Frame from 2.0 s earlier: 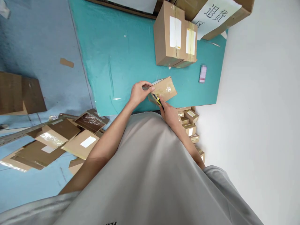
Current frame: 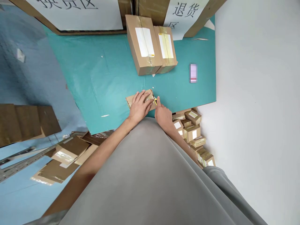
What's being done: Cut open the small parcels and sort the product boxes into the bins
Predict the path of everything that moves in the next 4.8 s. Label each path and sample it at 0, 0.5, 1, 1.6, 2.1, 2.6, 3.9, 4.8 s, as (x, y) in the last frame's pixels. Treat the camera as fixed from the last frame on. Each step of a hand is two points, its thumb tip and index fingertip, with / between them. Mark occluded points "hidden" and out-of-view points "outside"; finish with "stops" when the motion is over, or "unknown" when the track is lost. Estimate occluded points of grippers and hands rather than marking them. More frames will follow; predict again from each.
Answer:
small cardboard parcel: (141, 101) (142, 100) (143, 102) (137, 105) (127, 109) (139, 104) (140, 103) (131, 105)
yellow and black utility knife: (156, 101) (157, 102) (158, 105) (169, 107) (149, 102) (157, 98) (162, 99) (154, 102)
left hand: (152, 103)/(155, 101) (153, 103)/(156, 102) (153, 104)/(155, 101) (143, 108)/(140, 97) (109, 120)/(104, 108) (128, 110)/(126, 100) (128, 108)/(126, 100) (113, 107)/(110, 104)
right hand: (156, 109)/(158, 95) (158, 110)/(160, 96) (160, 112)/(161, 98) (167, 109)/(167, 105) (145, 101)/(148, 105) (155, 101)/(155, 97) (156, 101)/(155, 103) (148, 102)/(150, 104)

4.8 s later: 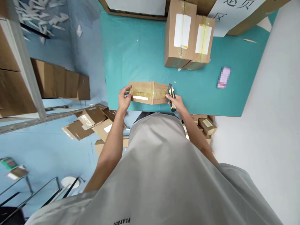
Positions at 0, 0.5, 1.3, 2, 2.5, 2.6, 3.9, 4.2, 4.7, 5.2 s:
small cardboard parcel: (149, 93) (166, 92) (166, 91) (167, 93) (168, 92) (169, 94) (169, 93) (171, 93) (168, 90) (167, 91)
yellow and black utility knife: (172, 97) (182, 87) (160, 101) (158, 102) (158, 101) (159, 104) (187, 93) (184, 99) (183, 101) (180, 98)
left hand: (132, 90)/(131, 86) (155, 95)/(154, 93) (156, 87)/(156, 85) (155, 88)/(156, 87) (157, 87)/(156, 88) (158, 87)/(156, 89) (159, 85)/(157, 86) (173, 92)/(174, 88) (176, 102)/(181, 93) (176, 102)/(182, 92)
right hand: (165, 94)/(166, 97) (178, 89)/(179, 92) (159, 104)/(161, 95) (159, 107)/(160, 99) (162, 108)/(161, 100) (163, 110)/(161, 102) (185, 98)/(186, 90) (183, 101)/(183, 95) (182, 103)/(184, 95) (180, 101)/(184, 92)

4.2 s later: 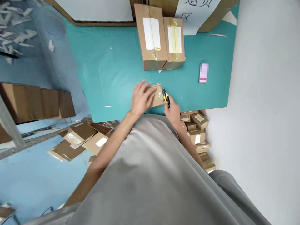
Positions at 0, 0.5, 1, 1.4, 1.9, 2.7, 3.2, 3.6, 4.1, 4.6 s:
small cardboard parcel: (153, 96) (150, 94) (148, 94) (150, 95) (149, 94) (146, 96) (132, 100) (138, 96) (141, 95) (141, 94)
yellow and black utility knife: (167, 99) (166, 101) (162, 99) (164, 103) (164, 103) (175, 101) (175, 98) stops
left hand: (154, 94)/(155, 90) (159, 103)/(163, 94) (160, 104)/(163, 93) (160, 105)/(164, 95) (159, 106)/(163, 95) (154, 103)/(155, 92) (116, 108)/(116, 101) (120, 98)/(125, 103) (136, 108)/(133, 96) (135, 110)/(139, 101)
right hand: (166, 101)/(166, 95) (166, 104)/(167, 96) (162, 102)/(166, 93) (163, 107)/(167, 100) (163, 106)/(166, 98) (174, 101)/(177, 97) (152, 92)/(151, 93) (154, 93)/(154, 92) (148, 95)/(157, 79) (156, 95)/(160, 83)

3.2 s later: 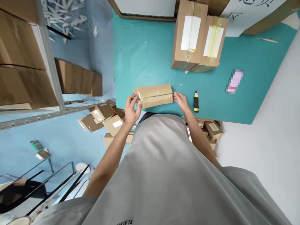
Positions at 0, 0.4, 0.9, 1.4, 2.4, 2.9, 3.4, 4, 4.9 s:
small cardboard parcel: (154, 96) (161, 94) (164, 93) (164, 92) (163, 93) (162, 96) stops
clear plastic cushioning wrap: hidden hidden (162, 94) (162, 94) (167, 92) (166, 68) (159, 59) (152, 75) (152, 75)
green and pink product box: hidden hidden (164, 96) (164, 96) (164, 96) (164, 96) (164, 96) (165, 93) (157, 79)
left hand: (140, 102)/(140, 94) (144, 92)/(147, 97) (155, 104)/(156, 92) (154, 106)/(159, 98) (156, 96)/(159, 89) (145, 78)/(150, 74) (143, 75)/(144, 64) (155, 95)/(162, 89) (147, 94)/(144, 78)
right hand: (174, 92)/(172, 92) (176, 94)/(176, 92) (169, 94)/(182, 80) (178, 96)/(185, 84) (176, 96)/(173, 95) (169, 74)/(166, 71) (165, 78)/(163, 72) (172, 96)/(168, 92) (173, 78)/(177, 65)

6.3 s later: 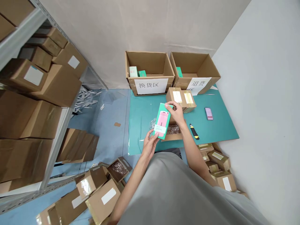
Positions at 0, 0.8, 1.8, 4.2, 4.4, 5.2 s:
green and pink product box: (162, 121) (156, 119) (162, 118) (157, 121) (152, 127) (157, 126)
left hand: (159, 134)/(155, 130) (154, 132)/(150, 129) (159, 130)/(154, 126) (153, 120)/(149, 115) (151, 111)/(150, 109) (150, 126)/(147, 124)
right hand: (165, 104)/(165, 105) (160, 106)/(161, 103) (165, 106)/(165, 104) (163, 116)/(161, 121) (157, 128)/(153, 133) (162, 115)/(163, 115)

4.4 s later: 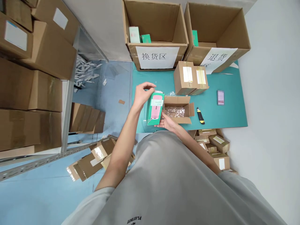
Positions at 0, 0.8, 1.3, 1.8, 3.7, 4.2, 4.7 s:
clear plastic cushioning wrap: (170, 94) (170, 94) (170, 94) (170, 94) (170, 94) (170, 94) (164, 99)
green and pink product box: (156, 109) (161, 108) (164, 102) (168, 103) (200, 39) stops
left hand: (155, 90)/(154, 88) (153, 108)/(150, 105) (163, 116)/(157, 110) (166, 116)/(160, 110) (211, 59)/(209, 55) (160, 105)/(157, 105) (159, 105)/(154, 99)
right hand: (161, 110)/(156, 115) (167, 96)/(168, 96) (178, 84)/(169, 87) (181, 87)/(173, 87) (200, 47)/(197, 48) (206, 72)/(201, 72) (190, 106)/(191, 105)

